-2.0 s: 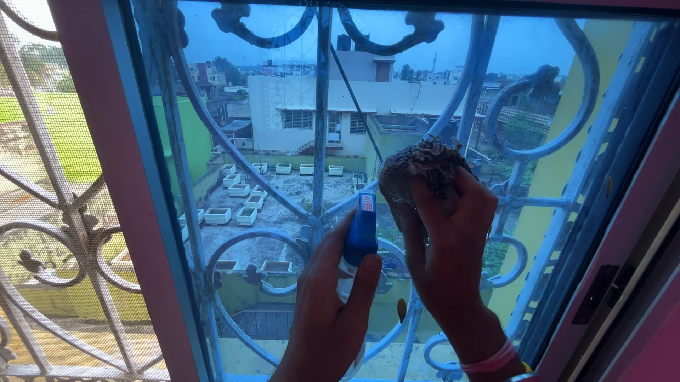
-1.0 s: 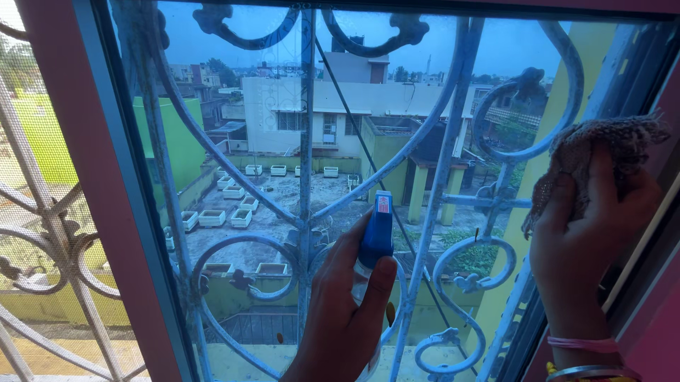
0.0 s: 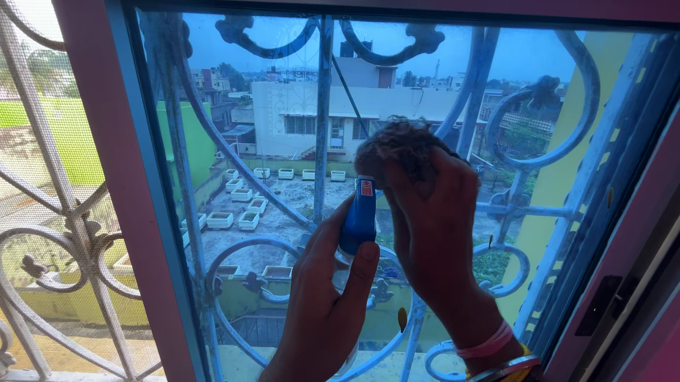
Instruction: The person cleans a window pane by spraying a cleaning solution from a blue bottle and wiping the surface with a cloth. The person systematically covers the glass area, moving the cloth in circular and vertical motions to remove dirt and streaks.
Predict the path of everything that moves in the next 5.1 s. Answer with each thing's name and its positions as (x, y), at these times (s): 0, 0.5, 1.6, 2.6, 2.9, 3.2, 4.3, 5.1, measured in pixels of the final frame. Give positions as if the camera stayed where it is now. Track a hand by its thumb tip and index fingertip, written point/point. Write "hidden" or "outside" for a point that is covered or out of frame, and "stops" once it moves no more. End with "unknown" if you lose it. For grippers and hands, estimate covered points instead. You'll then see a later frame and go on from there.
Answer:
spray bottle with blue nozzle: (357, 236) (362, 236) (388, 205) (401, 193) (409, 198) (414, 197) (392, 174) (509, 169)
frayed grey cloth: (404, 155) (469, 129) (524, 113) (539, 71) (642, 69) (649, 68) (470, 26) (672, 25)
left hand: (371, 245)/(351, 201) (377, 247)/(357, 201) (405, 214)/(384, 169) (420, 201)/(396, 157) (428, 207)/(405, 161) (435, 204)/(408, 158) (411, 181)/(387, 135) (540, 175)/(508, 134)
right hand: (395, 194)/(390, 159) (452, 168)/(455, 132) (495, 154)/(514, 119) (512, 122)/(529, 74) (597, 115)/(629, 71) (600, 118)/(633, 75) (463, 91)/(451, 35) (630, 89)/(634, 47)

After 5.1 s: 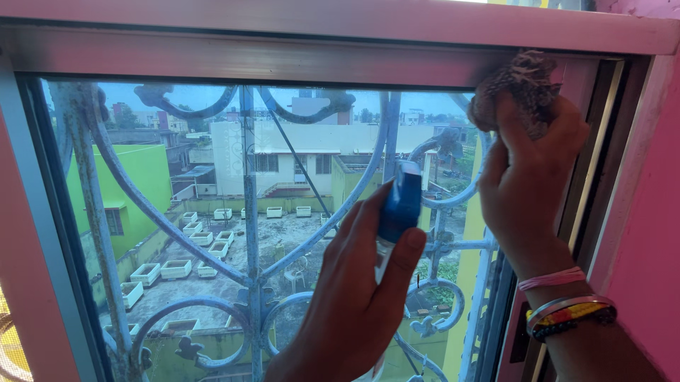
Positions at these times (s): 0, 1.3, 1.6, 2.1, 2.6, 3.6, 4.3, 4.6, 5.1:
spray bottle with blue nozzle: (397, 223) (445, 263) (450, 274) (471, 260) (465, 276) (438, 378) outside outside outside
frayed grey cloth: (516, 93) (544, 224) (538, 250) (560, 144) (555, 169) (511, 339) outside outside (508, 344)
left hand: (417, 230)/(398, 190) (464, 271)/(439, 227) (469, 281)/(440, 237) (491, 269)/(464, 224) (487, 287)/(461, 237) outside/(435, 336) outside/(442, 372) outside outside
right hand: (500, 142)/(494, 110) (527, 262)/(527, 228) (525, 280)/(522, 249) (546, 187)/(538, 156) (540, 206)/(540, 172) (492, 356)/(498, 331) outside outside (487, 360)/(501, 341)

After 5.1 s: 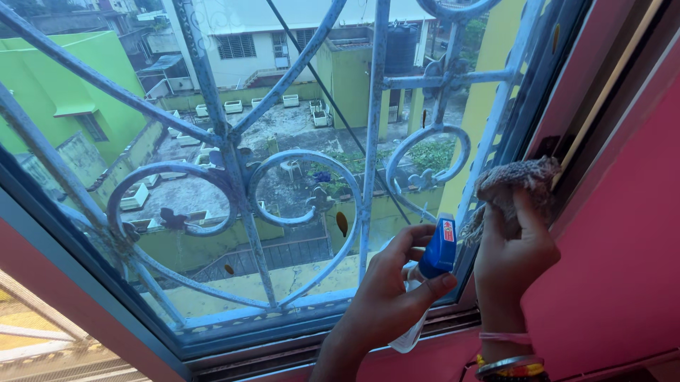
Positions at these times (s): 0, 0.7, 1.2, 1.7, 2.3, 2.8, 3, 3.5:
spray bottle with blue nozzle: (426, 279) (426, 285) (425, 289) (419, 286) (414, 284) (410, 287) stops
frayed grey cloth: (514, 189) (498, 239) (490, 266) (508, 210) (496, 256) (468, 302) (472, 292) (495, 228)
left hand: (454, 283)/(438, 234) (454, 289)/(439, 238) (451, 297)/(439, 243) (445, 293)/(431, 240) (439, 292)/(424, 239) stops
right hand: (488, 208)/(506, 187) (473, 250)/(498, 232) (465, 268)/(496, 253) (481, 225)/(514, 204) (466, 264)/(496, 247) (453, 299)/(480, 289) (456, 290)/(483, 281) (470, 240)/(506, 220)

